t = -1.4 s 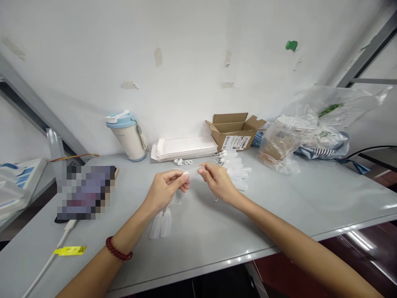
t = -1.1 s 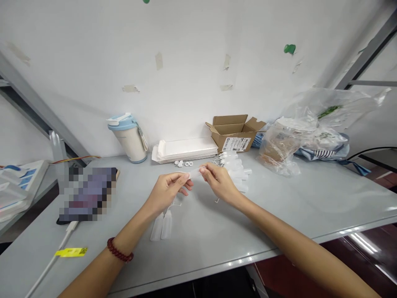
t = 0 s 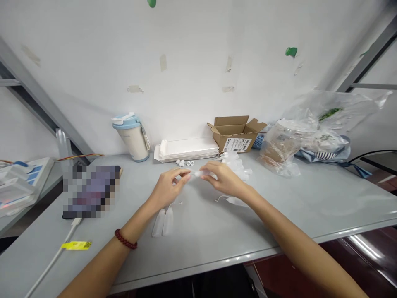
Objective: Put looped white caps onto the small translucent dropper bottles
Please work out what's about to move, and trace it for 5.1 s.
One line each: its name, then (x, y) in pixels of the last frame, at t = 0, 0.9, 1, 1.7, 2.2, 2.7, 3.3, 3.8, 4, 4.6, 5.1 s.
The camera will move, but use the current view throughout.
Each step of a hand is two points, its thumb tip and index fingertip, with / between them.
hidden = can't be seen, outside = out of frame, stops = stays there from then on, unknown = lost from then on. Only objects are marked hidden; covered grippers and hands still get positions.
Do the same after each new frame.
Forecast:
translucent dropper bottle with white cap: (199, 174) (232, 156) (231, 156) hidden hidden hidden hidden hidden hidden hidden hidden
translucent dropper bottle: (168, 222) (168, 222) (168, 222) (169, 222) (185, 218) (201, 179) (195, 182) (200, 180) stops
small white looped cap: (178, 162) (184, 164) (180, 163) (170, 166) (175, 167) (181, 172) (184, 176) (192, 179) stops
left hand: (189, 174)/(192, 174) (183, 166)/(185, 167) (180, 166)/(180, 165) (173, 166)/(173, 165) (178, 167)/(179, 166) (183, 170)/(184, 171) (189, 175)/(191, 176) (194, 178)/(195, 178) (191, 173)/(193, 181) (191, 174)/(189, 186) (196, 182)/(196, 182)
right hand: (202, 175)/(199, 172) (236, 167)/(233, 164) (236, 169)/(232, 165) (172, 245)/(164, 218) (175, 234)/(181, 219) (200, 184)/(195, 180) (196, 187)/(198, 186) (199, 174)/(203, 179) stops

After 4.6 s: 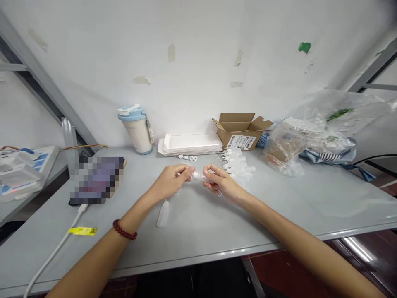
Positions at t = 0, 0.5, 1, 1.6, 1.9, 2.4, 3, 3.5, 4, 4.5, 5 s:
translucent dropper bottle: (203, 176) (204, 177) (204, 178) (203, 172) (201, 174) (201, 170) (230, 153) (235, 155) hidden hidden hidden
small white looped cap: (195, 175) (197, 174) (198, 176) (193, 171) (192, 173) (191, 170) (225, 152) (229, 154) hidden hidden hidden
small white looped cap: (181, 156) (181, 156) (181, 156) (181, 156) (181, 156) (181, 156) (182, 156) (174, 163) (169, 156) (169, 156) (172, 159)
left hand: (196, 169)/(192, 181) (200, 177)/(200, 177) (200, 174)/(195, 185) (193, 164)/(195, 178) (196, 167)/(191, 184) (190, 166)/(190, 172) (180, 160)/(185, 157) (177, 164)/(176, 161) (171, 156)/(169, 154) (172, 156)/(168, 154) (177, 161)/(174, 157)
right hand: (203, 170)/(207, 175) (204, 169)/(207, 174) (204, 170)/(208, 175) (204, 175)/(199, 169) (203, 177)/(197, 173) (208, 168)/(205, 172) (234, 152)/(230, 152) (238, 164)/(239, 164) (232, 165)/(240, 162) (232, 166)/(237, 167) (187, 188)/(177, 187)

